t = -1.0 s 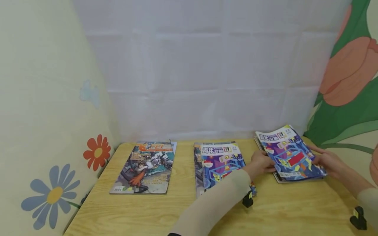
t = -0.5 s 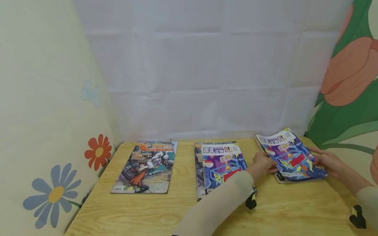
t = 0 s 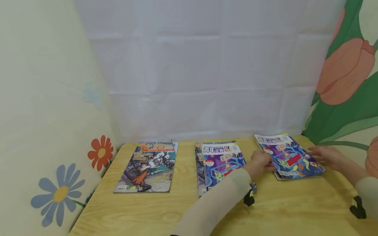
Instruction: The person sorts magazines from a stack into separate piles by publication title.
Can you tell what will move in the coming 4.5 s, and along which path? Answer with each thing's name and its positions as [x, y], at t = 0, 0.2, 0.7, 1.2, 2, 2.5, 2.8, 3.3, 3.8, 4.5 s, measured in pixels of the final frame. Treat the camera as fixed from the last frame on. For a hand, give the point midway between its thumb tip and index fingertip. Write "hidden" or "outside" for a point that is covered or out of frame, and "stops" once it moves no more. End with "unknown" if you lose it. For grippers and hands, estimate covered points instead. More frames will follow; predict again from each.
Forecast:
purple illustrated magazine: [226, 166] [226, 166] [226, 166] [226, 166] [226, 166] [226, 166] [227, 168] [230, 168] [234, 168] [233, 160]
left hand: [257, 158] [255, 156] [245, 151] [227, 151] [201, 154] [198, 154] [195, 155] [196, 158] [204, 160] [202, 155]

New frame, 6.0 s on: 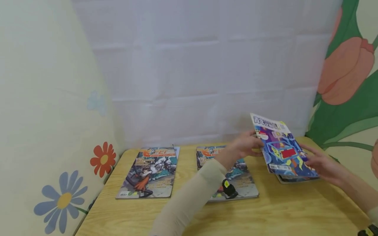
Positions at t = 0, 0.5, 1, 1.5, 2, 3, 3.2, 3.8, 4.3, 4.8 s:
purple illustrated magazine: [282, 147] [290, 153] [293, 154] [292, 156] stops
left hand: [252, 138] [259, 148] [262, 153] [259, 154] [258, 155] [237, 141] [227, 141] [193, 142] [182, 153] [185, 158]
right hand: [287, 152] [296, 151] [296, 152] [294, 151] [298, 156] [290, 144] [278, 141] [248, 141] [236, 162] [236, 165]

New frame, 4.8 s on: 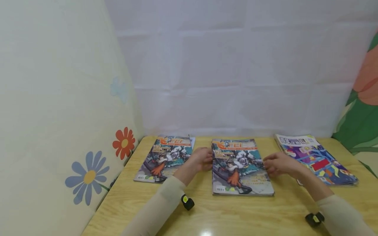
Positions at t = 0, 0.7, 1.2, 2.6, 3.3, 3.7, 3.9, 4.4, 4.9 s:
orange-titled comic magazine: [240, 165] [239, 165] [239, 164] [205, 165] [171, 160] [165, 159] stops
left hand: [200, 150] [203, 155] [203, 156] [171, 157] [143, 152] [136, 153] stops
right hand: [251, 161] [248, 159] [248, 160] [215, 159] [183, 158] [174, 161] stops

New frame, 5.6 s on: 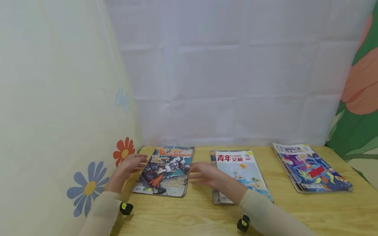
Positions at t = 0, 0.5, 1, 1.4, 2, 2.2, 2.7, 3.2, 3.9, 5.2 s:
white magazine with red title: [241, 175] [241, 175] [241, 175] [241, 175] [241, 175] [243, 175] [242, 175] [242, 175] [243, 175] [243, 154]
left hand: [136, 157] [150, 154] [172, 159] [193, 162] [204, 163] [205, 165] [205, 166] [204, 167] [209, 171] [206, 154]
right hand: [179, 166] [191, 164] [219, 160] [234, 161] [249, 161] [250, 165] [249, 168] [248, 173] [249, 174] [250, 157]

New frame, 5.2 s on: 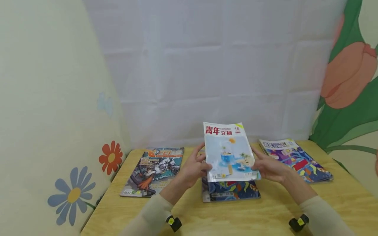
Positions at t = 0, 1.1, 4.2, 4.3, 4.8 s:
white magazine with red title: [230, 151] [235, 152] [293, 158] stops
left hand: [195, 153] [201, 155] [242, 154] [239, 154] [222, 156]
right hand: [238, 154] [243, 155] [288, 151] [285, 151] [258, 153]

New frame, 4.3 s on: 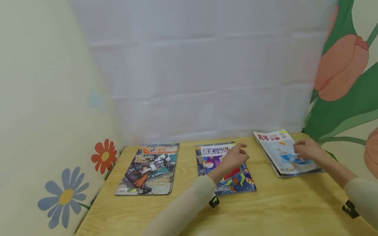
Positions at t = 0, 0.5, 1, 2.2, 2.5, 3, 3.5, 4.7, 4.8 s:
purple illustrated magazine: [226, 168] [226, 168] [226, 168] [231, 169] [231, 167] [231, 157] [233, 145] [230, 139] [232, 139]
left hand: [234, 149] [218, 151] [201, 154] [197, 159] [200, 162] [204, 150] [205, 140] [203, 145] [204, 146]
right hand: [280, 145] [253, 148] [237, 151] [234, 161] [234, 161] [233, 156] [227, 152] [242, 146] [243, 146]

